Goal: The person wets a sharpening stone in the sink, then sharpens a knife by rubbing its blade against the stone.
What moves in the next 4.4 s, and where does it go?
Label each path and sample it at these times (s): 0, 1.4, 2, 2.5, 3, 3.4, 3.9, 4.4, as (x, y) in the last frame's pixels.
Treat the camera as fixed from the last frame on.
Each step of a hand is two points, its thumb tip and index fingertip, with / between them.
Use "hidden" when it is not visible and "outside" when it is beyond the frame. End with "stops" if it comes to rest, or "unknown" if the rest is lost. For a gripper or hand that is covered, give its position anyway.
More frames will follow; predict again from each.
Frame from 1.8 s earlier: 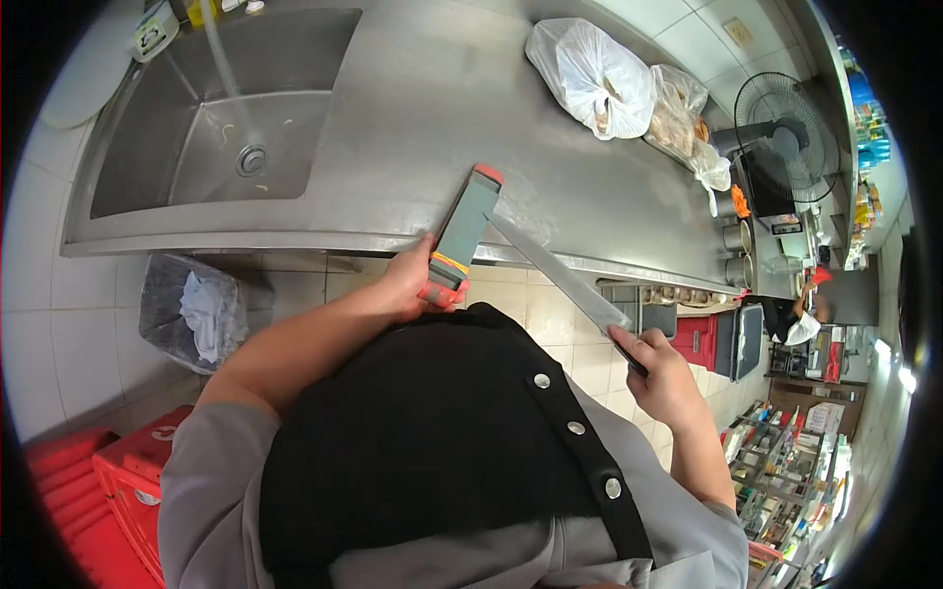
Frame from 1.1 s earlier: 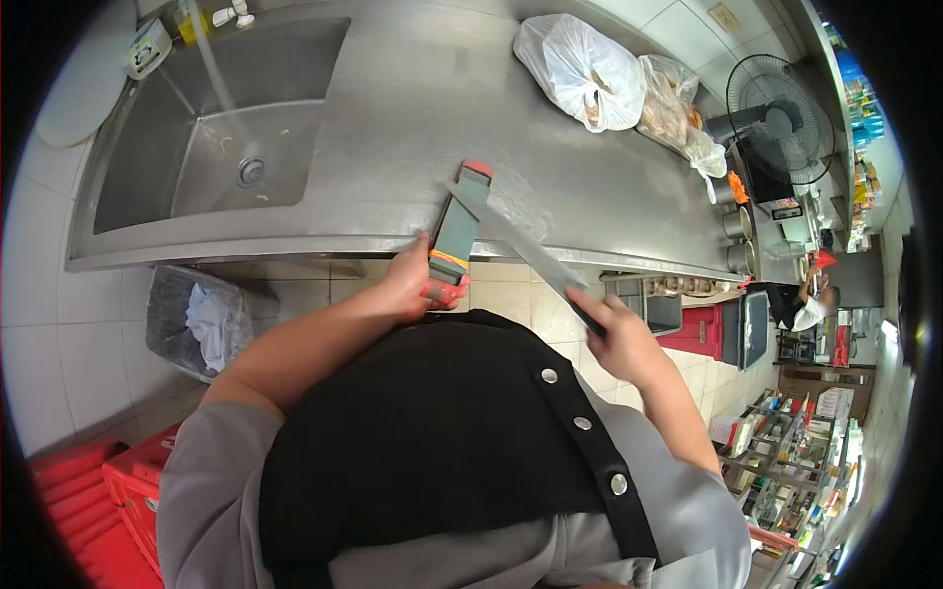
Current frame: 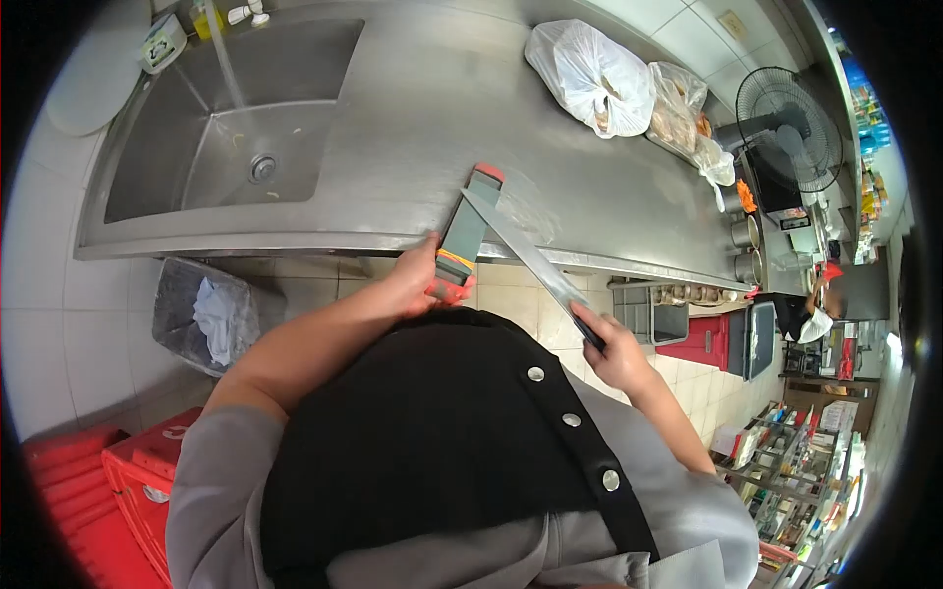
gray sharpening stone with red base: (467, 230) (456, 224) (477, 221) (494, 214) (490, 211) (465, 241) stops
black-handled kitchen knife: (544, 269) (523, 286) (513, 248) (504, 257) (501, 255) (508, 209) (515, 192) (506, 213)
left hand: (432, 230)/(464, 260) (432, 223)/(452, 258) (444, 264)/(450, 268) (491, 274)/(493, 278) (490, 270)/(492, 277) (478, 260)/(480, 269) (432, 229)/(458, 262) (436, 232)/(463, 263)
right hand: (592, 346)/(574, 307) (531, 311)/(520, 310) (503, 275)/(494, 273) (504, 288)/(491, 268) (504, 289)/(503, 238) (506, 249)/(506, 207) (517, 219)/(521, 186) (515, 243)/(518, 206)

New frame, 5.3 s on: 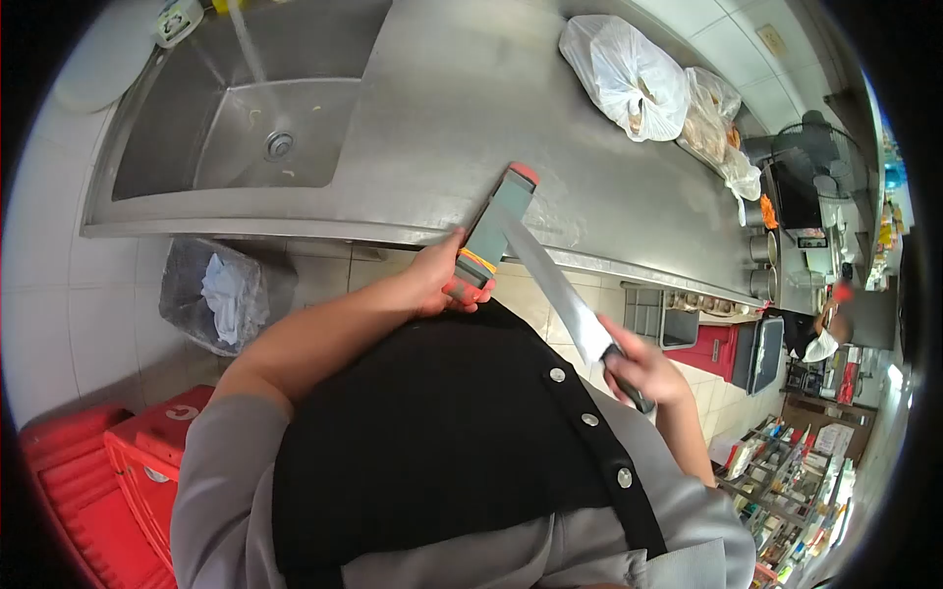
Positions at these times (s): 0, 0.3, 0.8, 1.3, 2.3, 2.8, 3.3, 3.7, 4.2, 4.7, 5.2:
black-handled kitchen knife: (575, 312) (557, 186) (483, 217) (486, 218) (515, 225) (564, 181) (654, 246) (570, 187) (273, 34) (238, 7) (488, 43)
right hand: (611, 365)/(598, 318) (584, 241)/(579, 203) (557, 293)/(535, 249) (553, 287)/(528, 247) (562, 288)/(551, 260) (574, 202)/(565, 215) (660, 296)/(650, 290) (587, 261)/(569, 249) (292, 34)/(291, 42) outside (551, 102)/(532, 55)

